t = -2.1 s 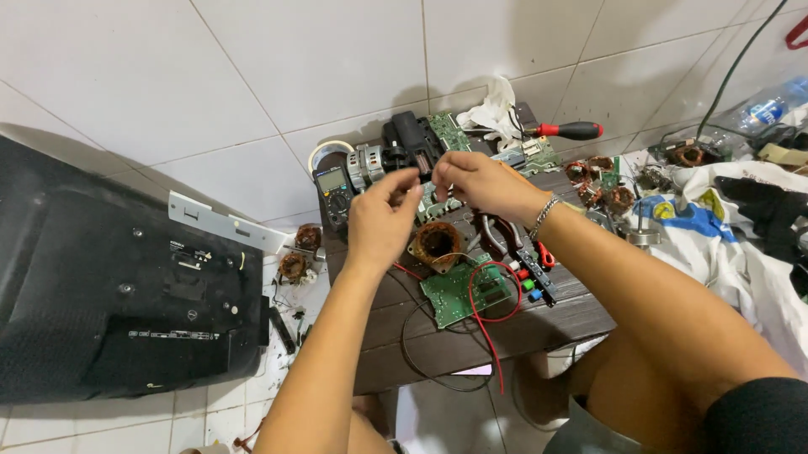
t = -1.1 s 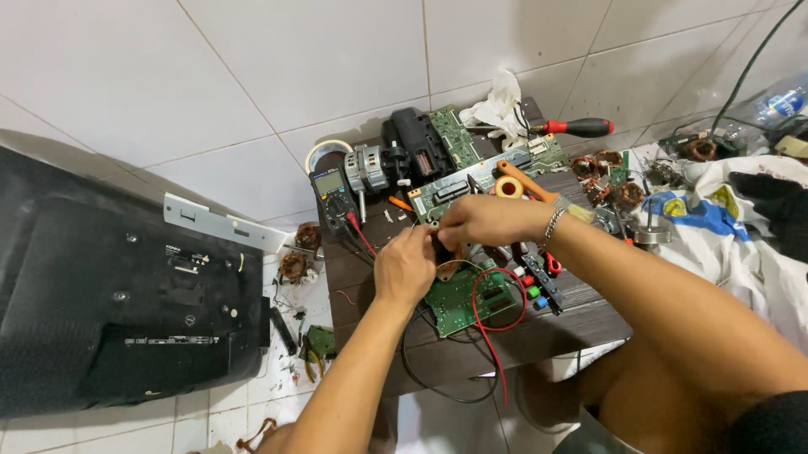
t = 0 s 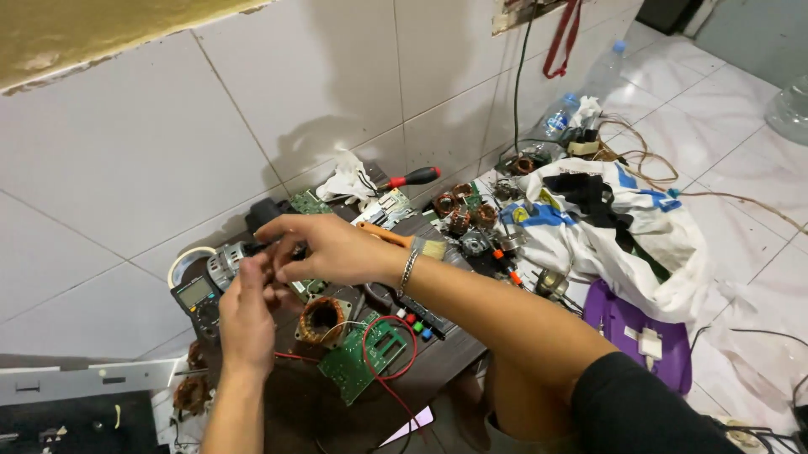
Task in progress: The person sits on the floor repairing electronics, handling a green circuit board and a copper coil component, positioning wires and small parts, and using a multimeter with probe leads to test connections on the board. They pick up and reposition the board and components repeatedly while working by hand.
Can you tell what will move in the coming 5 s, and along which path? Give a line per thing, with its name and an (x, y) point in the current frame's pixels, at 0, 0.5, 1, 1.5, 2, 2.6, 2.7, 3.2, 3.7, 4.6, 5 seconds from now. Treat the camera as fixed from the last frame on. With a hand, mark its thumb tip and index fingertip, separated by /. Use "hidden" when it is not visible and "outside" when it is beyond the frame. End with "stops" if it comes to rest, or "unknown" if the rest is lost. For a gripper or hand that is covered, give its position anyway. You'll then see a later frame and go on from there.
thin strand of wire: (268, 248) (227, 264) (272, 222) (250, 256) (218, 262) (226, 265) (264, 263) (266, 290) (275, 288) (294, 287) (299, 292)
left hand: (246, 259)/(277, 253) (150, 268)/(165, 260) (257, 241)/(279, 246) (213, 264)/(232, 262) (69, 309)/(100, 291) (64, 352)/(92, 338) (157, 344)/(181, 332) (264, 297)/(276, 284) (269, 289)/(272, 274) (280, 291)/(276, 289) (290, 292)/(287, 290)
right hand: (286, 278)/(260, 238) (282, 263)/(266, 261) (281, 213)/(292, 236) (290, 270)/(300, 274) (319, 236)/(313, 233) (336, 206)/(348, 215) (337, 208)/(351, 224) (275, 289)/(264, 283) (276, 295)/(268, 305) (323, 290)/(320, 291) (311, 300)/(313, 296)

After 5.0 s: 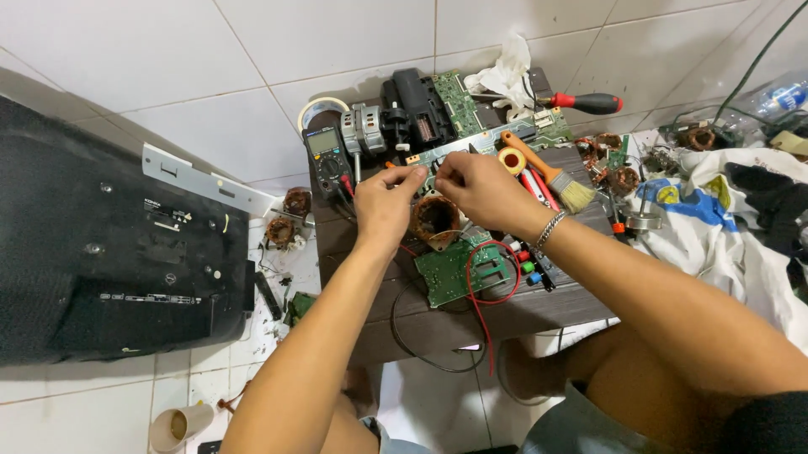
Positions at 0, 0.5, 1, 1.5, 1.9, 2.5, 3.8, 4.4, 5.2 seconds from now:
thin strand of wire: (431, 175) (432, 198) (431, 204) (430, 202) (430, 202) (431, 199) (431, 196) (435, 159) (436, 172)
left hand: (421, 172)/(418, 168) (406, 184)/(407, 183) (411, 190)/(415, 190) (409, 191)/(416, 193) (408, 192)/(415, 192) (409, 192)/(415, 193) (418, 196)/(421, 198) (404, 152)/(411, 163) (418, 158)/(427, 165)
right hand: (442, 188)/(443, 186) (457, 211)/(466, 216) (450, 214)/(466, 216) (449, 207)/(464, 211) (448, 211)/(464, 214) (450, 207)/(464, 208) (449, 210)/(450, 205) (472, 170)/(473, 168) (470, 177)/(461, 201)

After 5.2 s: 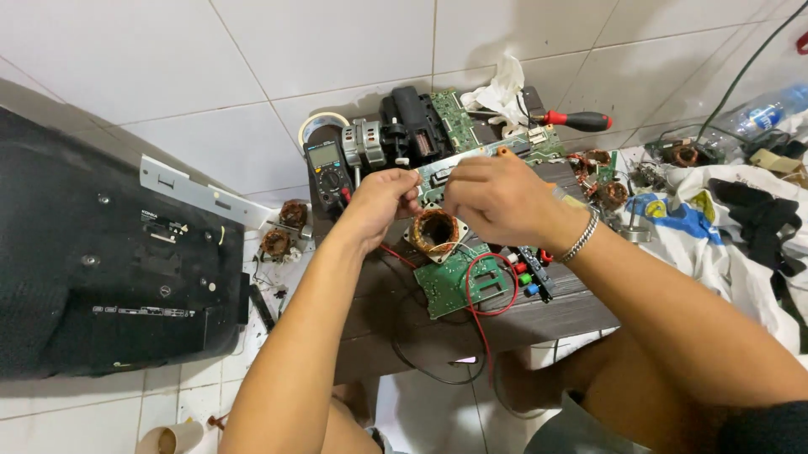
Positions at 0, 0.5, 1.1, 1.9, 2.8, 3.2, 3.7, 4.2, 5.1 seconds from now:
thin strand of wire: (432, 187) (415, 180) (461, 132) (472, 138) (476, 187) (447, 172) (470, 201) (470, 209) (459, 194)
left hand: (413, 173)/(422, 180) (386, 146)/(401, 158) (429, 181)/(435, 176) (445, 207)/(443, 206) (446, 214)/(441, 213) (444, 213)/(439, 214) (444, 216)/(442, 213) (440, 206)/(445, 207) (441, 214)/(445, 208)
right hand: (465, 191)/(457, 214) (432, 207)/(427, 205) (494, 79)/(479, 86) (506, 75)/(493, 83) (511, 167)/(506, 180) (456, 142)/(456, 152) (500, 192)/(496, 204) (498, 221)/(504, 223) (478, 199)/(476, 185)

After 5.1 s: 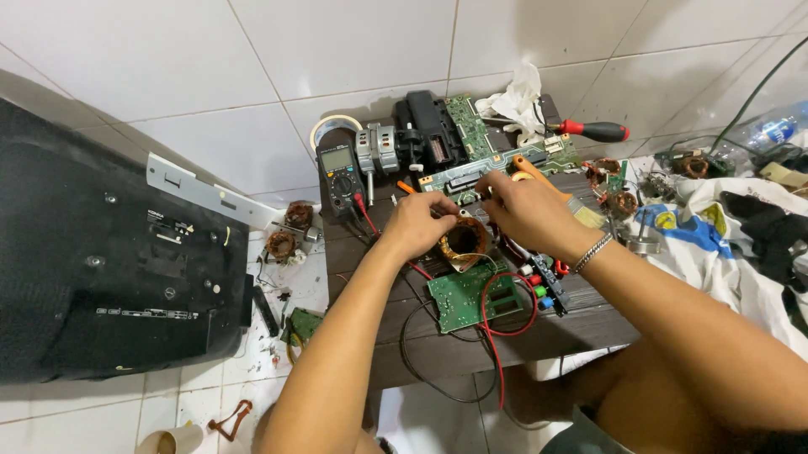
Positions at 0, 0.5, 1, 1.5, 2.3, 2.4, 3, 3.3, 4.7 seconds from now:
thin strand of wire: (468, 202) (465, 219) (496, 189) (591, 109) (469, 212) (461, 215) (459, 201) (478, 169) (451, 186)
left hand: (450, 221)/(453, 215) (451, 222)/(455, 215) (446, 222)/(450, 216) (447, 220)/(450, 209) (448, 218)/(456, 212) (448, 219)/(456, 211) (452, 222)/(455, 215) (446, 172)/(457, 195) (369, 161)/(391, 169)
right hand: (488, 208)/(486, 193) (477, 221)/(477, 229) (549, 165)/(542, 181) outside (486, 220)/(484, 217) (477, 236)/(476, 234) (462, 200)/(462, 207) (511, 175)/(507, 174) (480, 197)/(481, 200)

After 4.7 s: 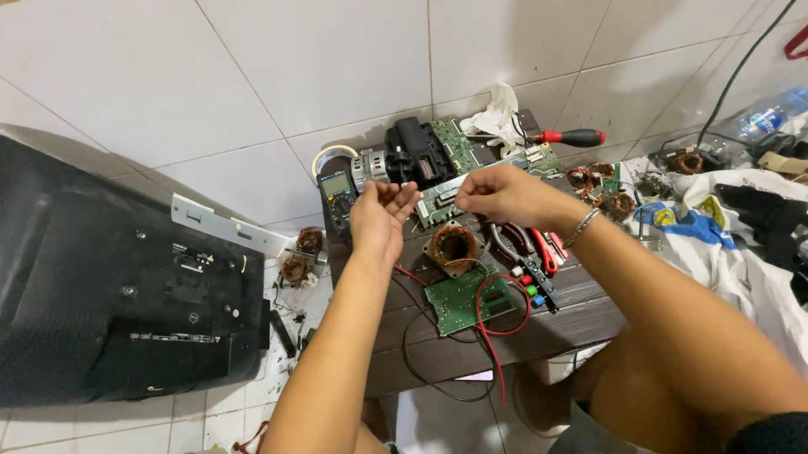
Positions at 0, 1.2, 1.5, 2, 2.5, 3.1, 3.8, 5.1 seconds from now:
thin strand of wire: (438, 198) (426, 173) (466, 163) (427, 190) (402, 172) (440, 199) (432, 204) (442, 223)
left hand: (364, 183)/(384, 188) (311, 181)/(339, 187) (414, 182)/(386, 160) (421, 187)/(423, 189) (334, 161)/(343, 162) (441, 206)/(434, 201) (427, 201)/(425, 201) (422, 231)/(424, 235)
right hand: (463, 205)/(464, 208) (508, 165)/(511, 158) (484, 155)/(482, 157) (430, 202)/(430, 199) (459, 192)/(457, 191) (442, 204)/(439, 202) (440, 215)/(438, 213) (460, 221)/(460, 216)

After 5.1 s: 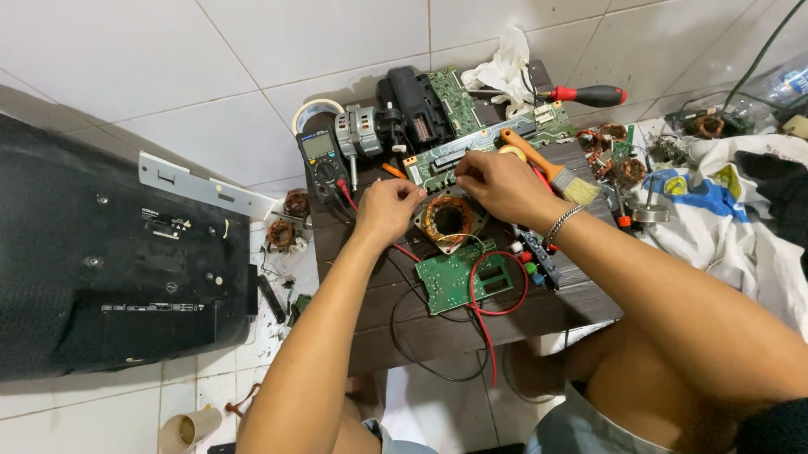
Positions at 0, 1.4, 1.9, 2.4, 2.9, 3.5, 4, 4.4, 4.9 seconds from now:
thin strand of wire: (441, 187) (436, 195) (435, 194) (441, 193) (440, 193) (431, 192) (422, 178) (406, 158) (426, 174)
left hand: (418, 195)/(421, 199) (430, 197)/(427, 197) (428, 195)/(425, 191) (434, 183)/(431, 185) (433, 190)/(429, 187) (426, 176)/(424, 173) (413, 173)/(416, 166) (374, 141)/(380, 153) (376, 152)/(374, 163)
right hand: (461, 185)/(461, 180) (445, 210)/(451, 214) (442, 211)/(449, 210) (449, 210)/(458, 210) (445, 211)/(458, 212) (438, 218)/(447, 216) (431, 195)/(422, 197) (442, 166)/(437, 171) (471, 176)/(461, 191)

